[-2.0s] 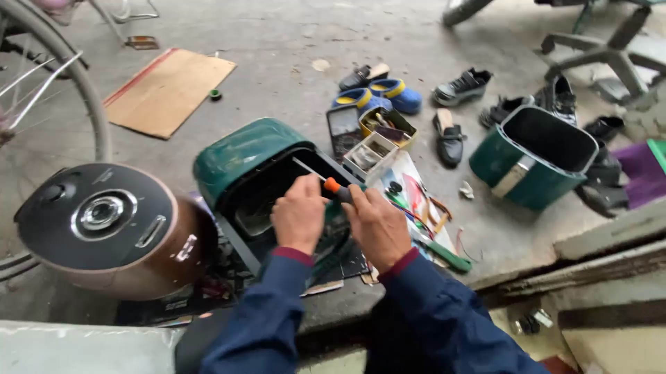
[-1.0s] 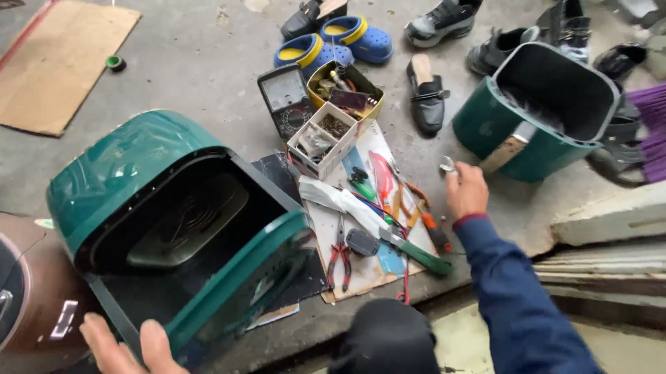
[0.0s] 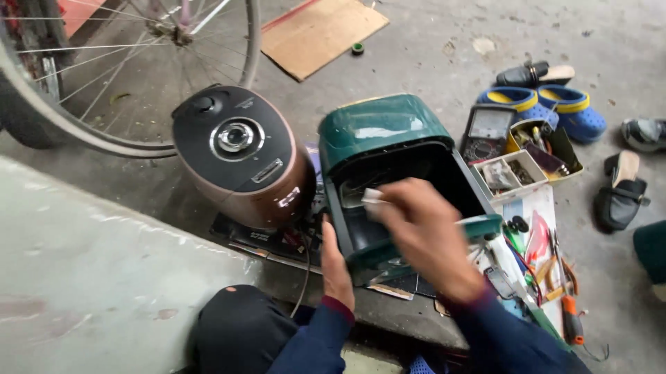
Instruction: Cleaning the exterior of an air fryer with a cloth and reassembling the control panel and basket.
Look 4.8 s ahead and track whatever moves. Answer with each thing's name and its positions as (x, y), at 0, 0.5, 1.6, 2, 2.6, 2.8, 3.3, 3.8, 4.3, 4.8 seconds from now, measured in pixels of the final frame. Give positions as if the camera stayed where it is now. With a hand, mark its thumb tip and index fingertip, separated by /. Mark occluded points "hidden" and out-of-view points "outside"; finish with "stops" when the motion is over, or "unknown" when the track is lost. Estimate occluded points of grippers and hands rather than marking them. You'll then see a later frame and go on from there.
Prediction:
green air fryer body: (401, 182) (390, 170) (402, 177) (397, 171) (389, 175) (387, 175) (384, 170) (390, 165) (401, 164) (404, 156)
small crumpled white cloth: (371, 199) (314, 179) hidden hidden (413, 211) (418, 212) (431, 200) (432, 205) (470, 217) (468, 221)
left hand: (324, 231)/(333, 213) (380, 271)/(324, 232) (385, 276)/(351, 226) (387, 269)/(351, 223) (384, 269)/(348, 222) (385, 271)/(350, 222) (416, 227)/(406, 209) (382, 198)/(385, 219) (369, 184)/(375, 208) (398, 180)/(394, 206)
right hand: (379, 209)/(377, 201) (321, 178)/(321, 177) (361, 255)/(368, 257) (363, 239)/(375, 243) (427, 210)/(427, 213) (430, 210)/(431, 213) (443, 205)/(451, 208) (445, 209)/(441, 215) (479, 225)/(486, 231) (474, 229)/(467, 233)

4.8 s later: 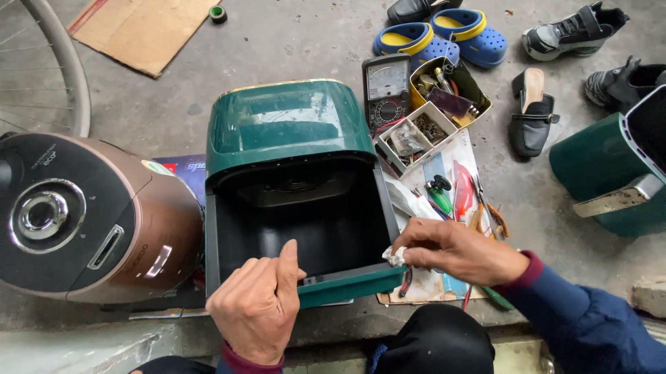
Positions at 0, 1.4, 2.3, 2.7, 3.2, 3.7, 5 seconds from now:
green air fryer body: (297, 192) (288, 206) (283, 209) (280, 214) (292, 225) (295, 235) (312, 226)
small crumpled white cloth: (393, 256) (382, 189) (362, 173) (298, 174) (463, 244) (473, 270) hidden
left hand: (288, 244)/(292, 280) (277, 243)/(275, 292) (287, 253)/(272, 302) (292, 254)/(280, 296) (278, 249)/(275, 282) (277, 252)/(277, 277) (294, 268)/(294, 287)
right hand: (404, 258)/(399, 260) (394, 196)/(397, 196) (372, 176)/(371, 167) (311, 174)/(307, 169) (481, 257)/(468, 241) (490, 281)/(479, 256) (428, 180)/(411, 185)

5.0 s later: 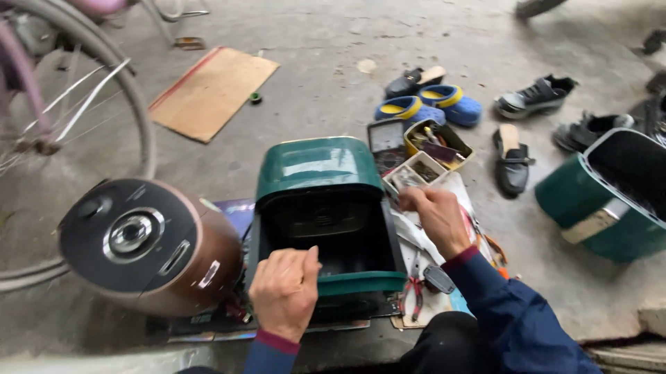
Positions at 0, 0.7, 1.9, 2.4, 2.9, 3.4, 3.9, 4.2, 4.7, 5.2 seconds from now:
green air fryer body: (325, 220) (325, 241) (363, 231) (354, 225) (402, 204) (349, 211) (358, 194) (358, 188) (350, 211) (350, 211)
left hand: (313, 250)/(312, 268) (280, 308)/(267, 293) (319, 333)/(308, 316) outside/(243, 301) (262, 299)/(265, 273) (258, 279)/(276, 269) (268, 257)/(284, 250) (283, 263)/(292, 259) (250, 227)/(245, 208) (240, 291)/(261, 300)
right hand: (409, 192)/(399, 198) (335, 183)/(337, 212) (366, 130)/(363, 135) unknown

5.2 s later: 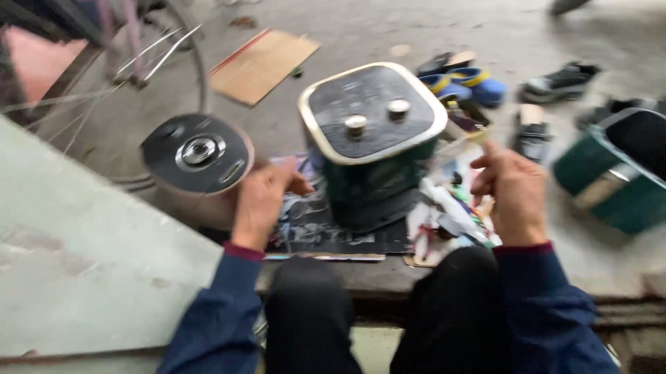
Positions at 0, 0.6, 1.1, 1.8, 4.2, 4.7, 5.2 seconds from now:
green air fryer basket with handle: (616, 171) (616, 171) (616, 171) (616, 171) (613, 143) (624, 169) (544, 264)
black power cord: hidden (301, 185) (305, 176) (315, 183) hidden hidden hidden
left hand: (292, 166)/(305, 182) (315, 208)/(307, 199) (315, 193)/(312, 186) (319, 198)/(323, 208) unknown
right hand: (489, 147)/(476, 160) (420, 156)/(428, 114) (399, 167)/(405, 136) (397, 157)/(397, 146) (560, 164)/(580, 191) (608, 200)/(612, 209) (613, 312)/(627, 323)

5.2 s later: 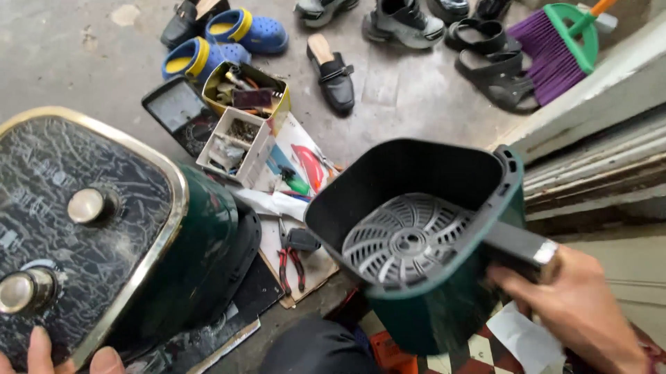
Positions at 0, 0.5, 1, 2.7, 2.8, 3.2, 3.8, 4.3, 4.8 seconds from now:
green air fryer body: (109, 244) (109, 244) (109, 244) (109, 244) (109, 244) (71, 270) (80, 252) (78, 266) (63, 221)
green air fryer basket with handle: (421, 237) (449, 276) (453, 277) (408, 267) (408, 267) (432, 243) (471, 204) (429, 229) (252, 297)
right hand: (498, 277)/(511, 276) (524, 310)/(523, 296) (544, 332)/(539, 301) (536, 331)/(518, 289) (540, 332)/(519, 285) unknown

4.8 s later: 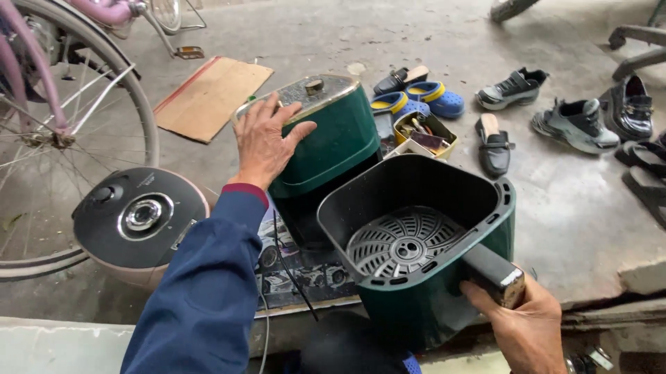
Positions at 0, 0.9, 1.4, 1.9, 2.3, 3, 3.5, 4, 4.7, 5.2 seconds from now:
green air fryer body: (317, 161) (320, 158) (318, 149) (316, 152) (307, 135) (304, 134) (291, 134) (291, 125) (310, 135) (307, 130)
green air fryer basket with handle: (421, 244) (345, 208) (333, 194) (334, 195) (327, 183) (324, 175) (318, 174) (335, 161) (349, 168) (352, 163)
small crumpled white cloth: hidden hidden hidden hidden hidden hidden hidden hidden (407, 174) (382, 142)
small black plastic part: (427, 249) (427, 249) (427, 249) (427, 249) (427, 249) (433, 250) (470, 184) (468, 178) (465, 166) (465, 166)
left hand: (315, 126)/(299, 105) (308, 114)/(297, 99) (306, 105)/(295, 96) (304, 105)/(293, 97) (287, 90)/(276, 86) (276, 74)/(262, 88) (258, 75)/(250, 86) (271, 77)/(255, 93) (291, 83)/(280, 91) (287, 82)/(277, 93)
right hand: (471, 294)/(484, 283) (364, 219)/(373, 213) (337, 196)/(347, 193) (335, 214)/(343, 203) (482, 282)/(491, 273) (430, 262)/(436, 239) (463, 191)/(476, 176) (432, 182)/(433, 176) (414, 179)/(415, 172) (383, 141)/(379, 134)

